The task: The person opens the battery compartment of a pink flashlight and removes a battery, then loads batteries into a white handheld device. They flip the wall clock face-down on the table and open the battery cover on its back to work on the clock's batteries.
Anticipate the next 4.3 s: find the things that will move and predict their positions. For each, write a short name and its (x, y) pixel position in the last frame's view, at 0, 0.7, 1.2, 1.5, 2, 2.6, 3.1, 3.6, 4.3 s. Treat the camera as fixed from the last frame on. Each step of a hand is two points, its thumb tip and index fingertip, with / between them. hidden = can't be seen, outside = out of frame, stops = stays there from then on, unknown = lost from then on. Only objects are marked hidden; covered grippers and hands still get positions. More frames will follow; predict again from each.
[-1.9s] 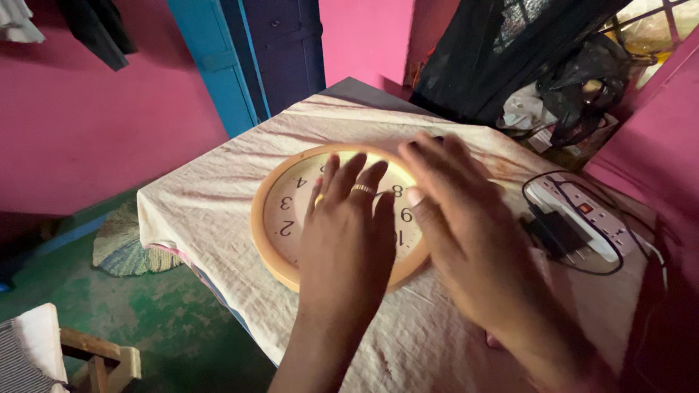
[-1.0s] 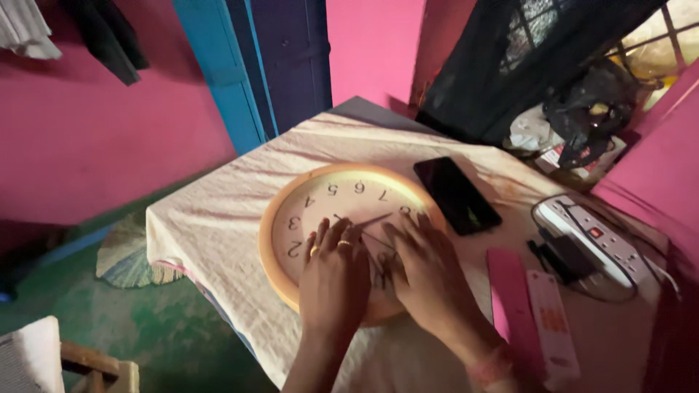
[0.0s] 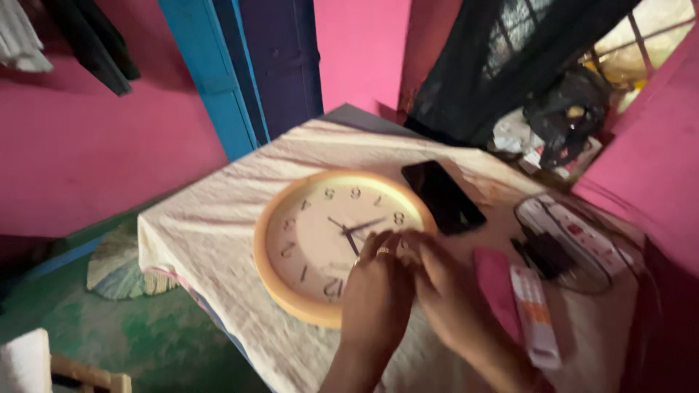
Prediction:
pink remote-shaped flashlight: (498, 293) (498, 293) (498, 293) (542, 292) (538, 299) (564, 251) (558, 231) (530, 218) (528, 216)
left hand: (402, 266)/(407, 245) (467, 195)/(486, 175) (517, 321)/(480, 285) (547, 339)/(512, 300) (517, 339)/(466, 282) (526, 291)/(497, 229) (494, 247)/(477, 242) (469, 247)/(454, 244) (471, 238)/(463, 243)
right hand: (414, 265)/(402, 233) (504, 223)/(460, 190) (494, 292)/(486, 242) (495, 282)/(485, 244) (490, 269)/(483, 238) (525, 224)/(498, 210) (531, 205)/(513, 185) (505, 216)/(496, 187) (498, 225)/(492, 184)

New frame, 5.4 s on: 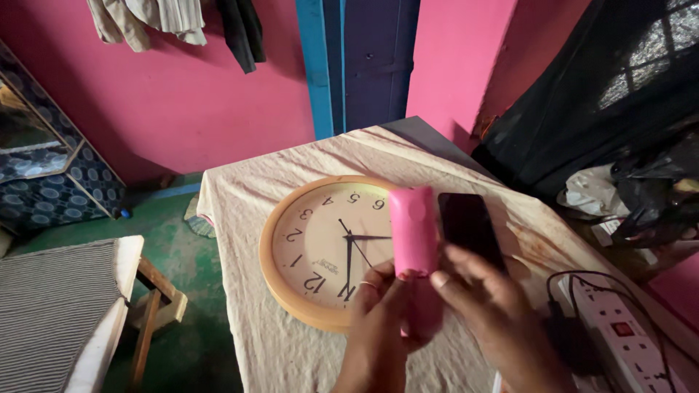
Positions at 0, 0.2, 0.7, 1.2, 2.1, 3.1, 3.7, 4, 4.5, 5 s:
pink remote-shaped flashlight: (416, 260) (406, 264) (398, 261) (403, 265) (411, 268) (402, 212) (401, 221) (404, 217) (394, 216) (385, 217)
pink battery cover: (422, 311) (412, 311) (408, 297) hidden hidden hidden hidden hidden hidden hidden
left hand: (405, 276)/(407, 271) (398, 275)/(397, 270) (393, 276)/(391, 266) (393, 286)/(389, 271) (401, 282)/(402, 274) (389, 227)/(393, 219) (390, 236)/(393, 226) (388, 239)/(393, 227) (383, 237)/(388, 225) (379, 244)/(376, 221)
right hand: (441, 277)/(437, 250) (426, 293)/(431, 247) (408, 304)/(411, 265) (399, 304)/(408, 279) (406, 314)/(415, 282) (419, 231)/(417, 223) (408, 234)/(411, 227) (408, 235)/(408, 222) (416, 235)/(411, 227) (403, 243)/(400, 235)

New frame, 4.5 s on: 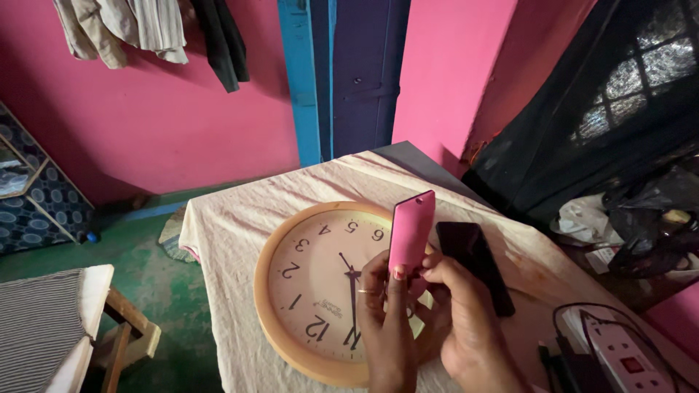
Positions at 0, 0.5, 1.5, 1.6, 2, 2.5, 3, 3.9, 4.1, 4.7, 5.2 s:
pink remote-shaped flashlight: (408, 249) (398, 249) (408, 250) (409, 249) (413, 249) (408, 248) (426, 254) (382, 204) (381, 212) (382, 212) (381, 206)
pink battery cover: hidden hidden (432, 302) (424, 297) (437, 285) (462, 336) (464, 343) hidden hidden hidden hidden
black and yellow battery: hidden hidden hidden hidden hidden (422, 292) (431, 300) (380, 245) (376, 251) (378, 254) (383, 246)
left hand: (399, 272)/(401, 258) (393, 278)/(386, 253) (405, 283)/(397, 256) (403, 284)/(396, 257) (407, 286)/(399, 257) (406, 290)/(395, 255) (416, 293)/(411, 258) (366, 220)/(373, 210) (365, 224)/(374, 213) (368, 222)/(380, 218) (369, 222)/(376, 212)
right hand: (433, 269)/(426, 260) (419, 278)/(413, 268) (456, 282)/(446, 267) (447, 287)/(436, 270) (461, 284)/(456, 256) (467, 321)/(459, 306) (445, 283)/(442, 252) (391, 210)/(384, 209) (389, 219)/(383, 217) (394, 222)/(387, 219) (397, 216)/(387, 217)

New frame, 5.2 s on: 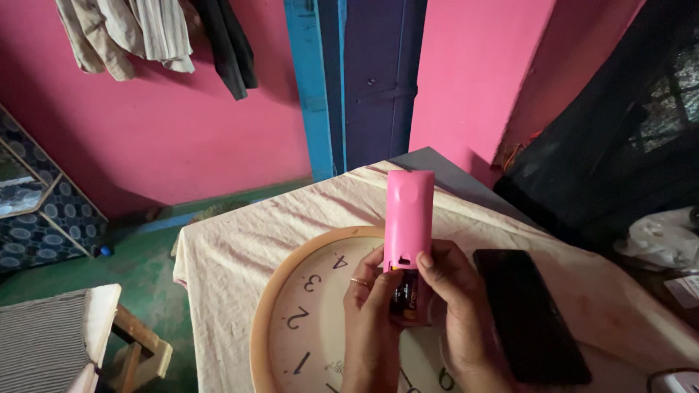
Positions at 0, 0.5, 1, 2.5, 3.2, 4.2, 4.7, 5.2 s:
pink remote-shaped flashlight: (407, 243) (406, 244) (394, 233) (411, 241) (442, 295) (427, 323) (428, 316) (459, 322)
black and yellow battery: (411, 295) (408, 300) hidden (368, 252) (411, 262) (391, 289) (392, 288) (432, 286)
left hand: (392, 265)/(401, 249) (389, 265)/(398, 249) (385, 267)/(379, 238) (348, 248)/(363, 245) (385, 250)/(407, 231) (377, 252)/(405, 260) (362, 263)/(403, 250) (396, 259)/(410, 258)
right hand: (428, 258)/(414, 255) (425, 262)/(416, 256) (407, 278)/(407, 237) (455, 244)/(480, 222) (435, 236)/(410, 220) (404, 256)/(374, 255) (394, 258)/(384, 252) (436, 264)/(430, 243)

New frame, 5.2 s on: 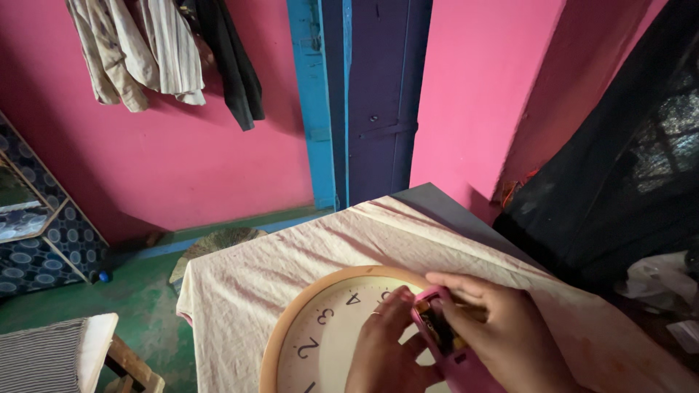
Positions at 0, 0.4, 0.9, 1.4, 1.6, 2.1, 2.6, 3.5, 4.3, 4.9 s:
pink remote-shaped flashlight: (459, 360) (471, 368) (489, 368) (479, 368) (471, 362) (467, 360) (469, 374) (470, 378) (477, 361) (480, 346)
black and yellow battery: (433, 324) (446, 334) (432, 355) (439, 369) stops
left hand: (398, 295)/(410, 294) (437, 309)/(434, 300) (431, 329)/(415, 319) (424, 312)/(417, 306) (440, 297)/(428, 281) (435, 307)/(434, 285) (408, 304)/(429, 299) (419, 315)/(429, 293) (442, 312)/(443, 281) (456, 301)/(441, 275)
right hand: (436, 302)/(430, 280) (448, 299)/(453, 284) (460, 305)/(469, 290) (455, 309)/(452, 289) (465, 303)/(453, 283) (470, 306)/(446, 282) (446, 329)/(426, 294) (448, 331)/(432, 297) (483, 305)/(474, 281) (494, 290)/(478, 268)

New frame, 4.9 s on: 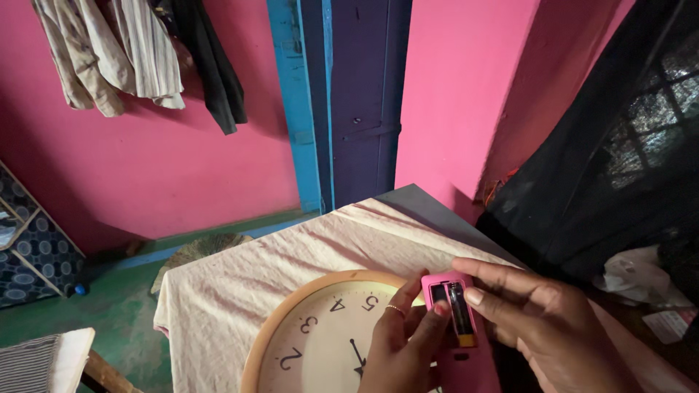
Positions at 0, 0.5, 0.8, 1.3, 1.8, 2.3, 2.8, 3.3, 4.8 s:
pink remote-shaped flashlight: (463, 356) (453, 357) (440, 347) (427, 342) (421, 342) (420, 357) (409, 290) (408, 293) (429, 294)
left hand: (438, 310)/(424, 283) (417, 299)/(464, 298) (411, 293)/(417, 269) (412, 291)/(419, 270) (399, 292)/(406, 277) (396, 300)/(427, 290) (315, 290)/(334, 276) (393, 288)/(385, 262) (401, 299)/(414, 275)
right hand: (475, 298)/(460, 275) (466, 298)/(451, 275) (451, 293)/(448, 282) (440, 296)/(437, 286) (431, 304)/(431, 299) (436, 332)/(424, 290) (484, 293)/(482, 273) (435, 324)/(433, 327) (448, 314)/(437, 304)

